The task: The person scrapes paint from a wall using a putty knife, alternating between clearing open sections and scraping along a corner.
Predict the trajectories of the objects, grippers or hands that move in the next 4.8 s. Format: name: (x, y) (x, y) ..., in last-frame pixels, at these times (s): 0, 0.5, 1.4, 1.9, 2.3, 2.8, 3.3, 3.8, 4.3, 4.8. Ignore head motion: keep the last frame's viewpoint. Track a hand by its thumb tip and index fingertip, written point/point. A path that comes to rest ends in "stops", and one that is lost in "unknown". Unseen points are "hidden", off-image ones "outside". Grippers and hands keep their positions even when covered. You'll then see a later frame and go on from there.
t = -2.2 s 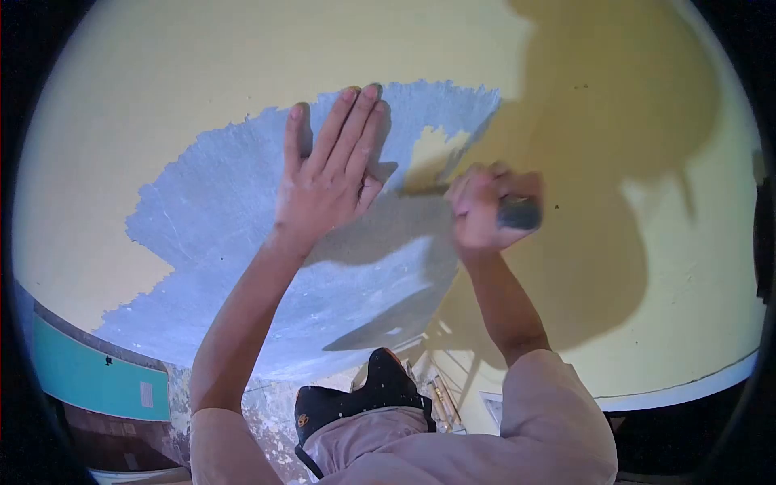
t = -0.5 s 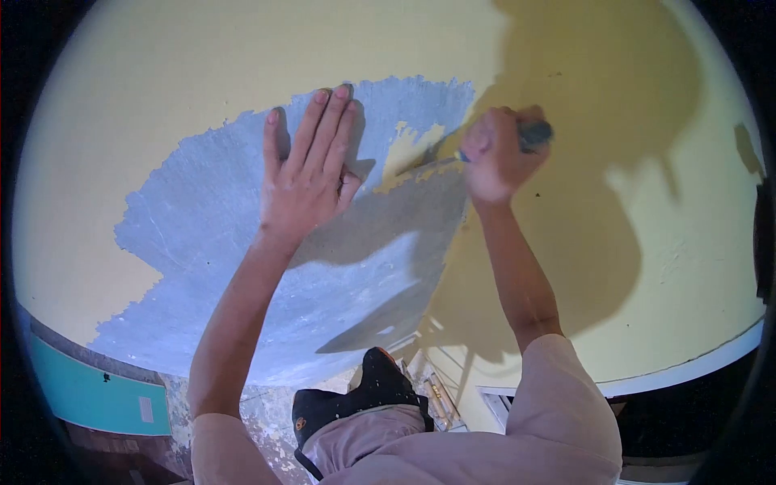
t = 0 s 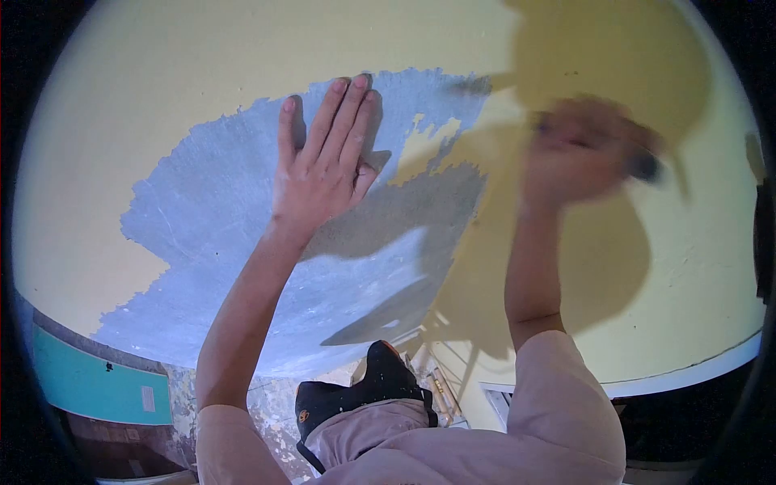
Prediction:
putty knife with black and yellow handle: (546, 124) (508, 163) (470, 191) (584, 148) (537, 136) (576, 149) (503, 156) (465, 163) (491, 174) (491, 186)
left hand: (353, 156)/(364, 97) (355, 153)/(363, 93) (357, 153)/(373, 100) (361, 150)/(383, 104) (363, 153)/(383, 106) unknown
right hand: (607, 116)/(612, 136) (567, 165)/(574, 160) (502, 174)/(512, 194) (626, 132)/(626, 154) (590, 120)/(591, 133) (606, 134)/(611, 149) (555, 125)/(548, 140) (531, 132)/(536, 158) (539, 173)/(552, 188) (482, 179)/(503, 185)

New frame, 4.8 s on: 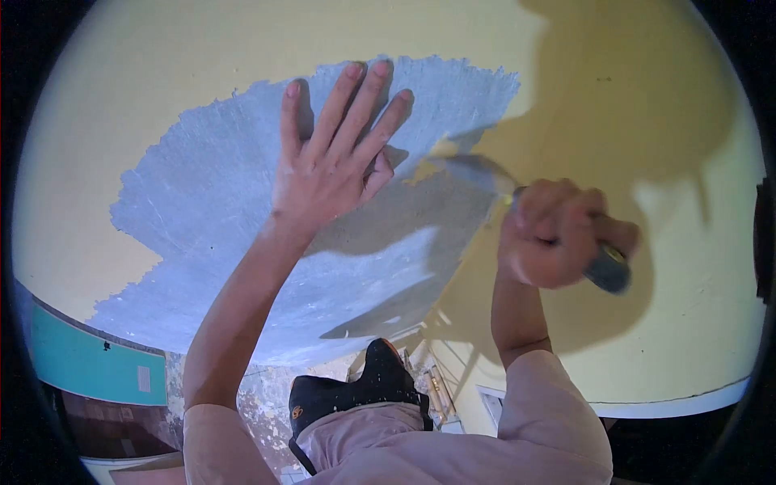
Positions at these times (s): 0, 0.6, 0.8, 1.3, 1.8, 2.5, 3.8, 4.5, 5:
putty knife with black and yellow handle: (519, 196) (491, 212) (448, 207) (560, 197) (520, 191) (544, 179) (571, 185) (494, 183) (569, 189)
right hand: (510, 187)/(533, 197) (494, 223)/(500, 226) (473, 191)/(471, 201) (532, 192)/(534, 186) (578, 185)/(581, 213) (596, 177)/(593, 171) (594, 164)/(603, 182) (544, 161)/(559, 170) (605, 182)/(610, 201)

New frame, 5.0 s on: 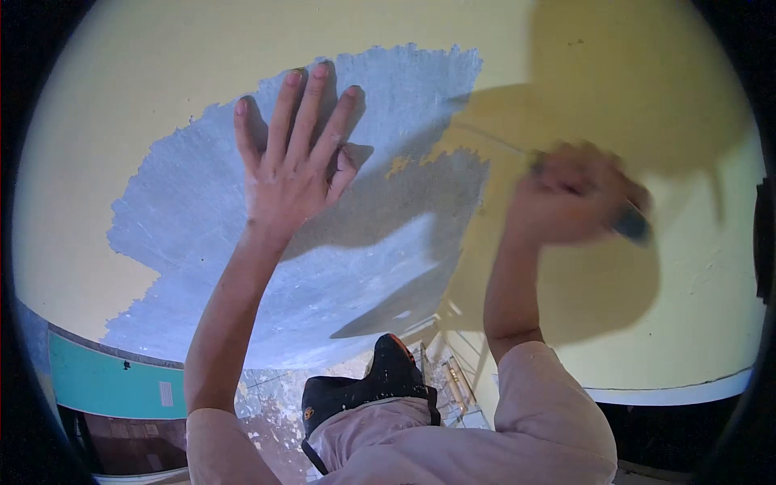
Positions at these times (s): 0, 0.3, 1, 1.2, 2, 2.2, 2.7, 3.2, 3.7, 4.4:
putty knife with black and yellow handle: (538, 164) (486, 170) (457, 185) (439, 176) (528, 164) (462, 173) (464, 187) (465, 185) (532, 155) (481, 388)
right hand: (579, 150)/(587, 172) (469, 175)/(473, 175) (484, 165)/(503, 181) (474, 161)/(495, 175) (562, 158)/(555, 153) (479, 149)/(493, 153) (477, 176)/(489, 194) (493, 180)/(507, 184) (595, 151)/(613, 182) (495, 353)/(502, 364)

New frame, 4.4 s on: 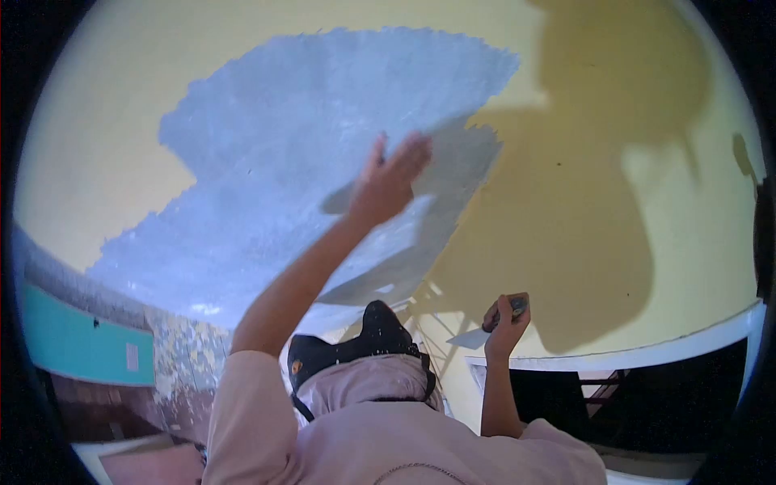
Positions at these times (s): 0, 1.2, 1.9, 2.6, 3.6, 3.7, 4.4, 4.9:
putty knife with black and yellow handle: (487, 327) (429, 349) (438, 345) (394, 335) (443, 301) (465, 296) (614, 88) (599, 71)
left hand: (408, 184)/(428, 155) (346, 341)/(337, 334) (395, 355)/(394, 345) (373, 333)/(396, 333) (423, 265)/(432, 266) (445, 271)/(456, 274) (490, 87)/(511, 54) unknown
right hand: (502, 295)/(507, 306) (424, 323)/(427, 333) (443, 311)/(445, 327) (431, 342)/(421, 341) (450, 342)/(462, 312) (462, 324)/(475, 308) (672, 86)/(668, 101) (632, 59)/(638, 79)

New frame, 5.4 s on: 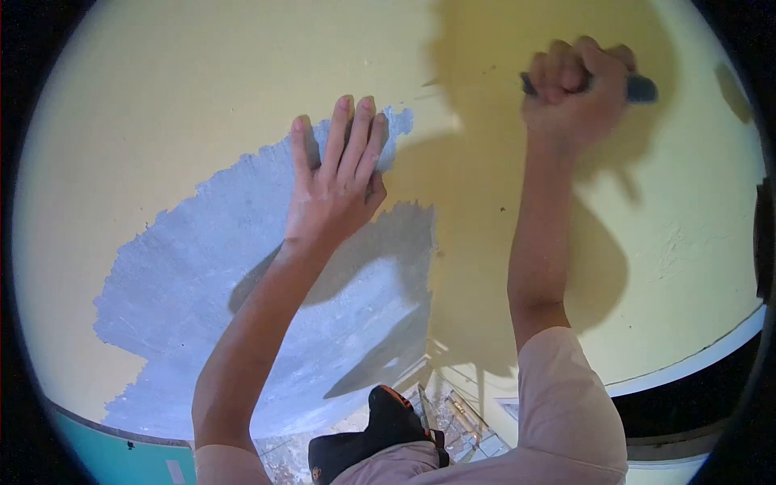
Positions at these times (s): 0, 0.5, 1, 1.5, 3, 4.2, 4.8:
putty knife with black and yellow handle: (530, 84) (535, 88) (529, 93) (495, 134) (425, 224) (409, 384) (417, 396)
right hand: (548, 43)/(560, 65) (545, 50)/(561, 68) (554, 55)/(569, 81) (512, 98)/(537, 121) (434, 204)/(445, 220) (433, 361)/(427, 370) (438, 370)/(436, 378)

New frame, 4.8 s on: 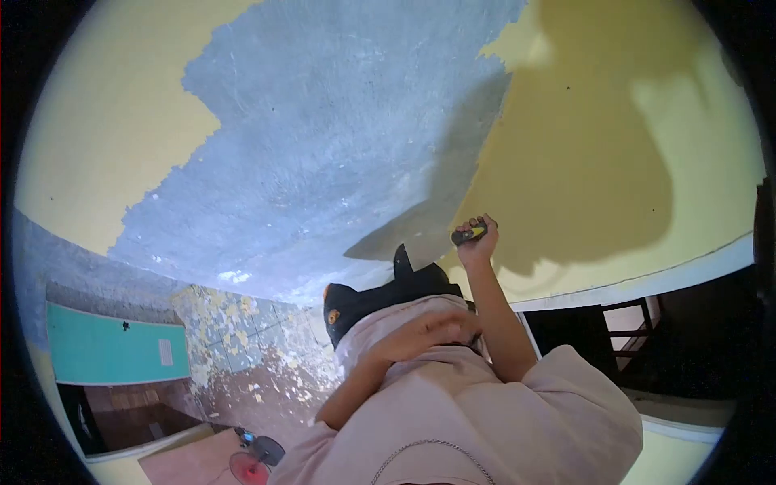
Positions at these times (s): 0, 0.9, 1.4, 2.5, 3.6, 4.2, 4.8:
putty knife with black and yellow handle: (461, 236) (469, 200) (490, 99) (483, 108) (497, 88) (505, 98) (518, 107)
left hand: (464, 341)/(479, 334) (456, 173)/(464, 181) (475, 75)/(481, 84) (470, 88)/(479, 102) (487, 74)/(489, 80) (497, 81)/(504, 90) (510, 91)/(517, 97)
right hand: (486, 213)/(482, 221) (472, 234)/(482, 209) (494, 112)/(509, 97) (489, 127)/(492, 115) (503, 101)/(508, 90) (512, 109)/(512, 102) (524, 118)/(527, 113)

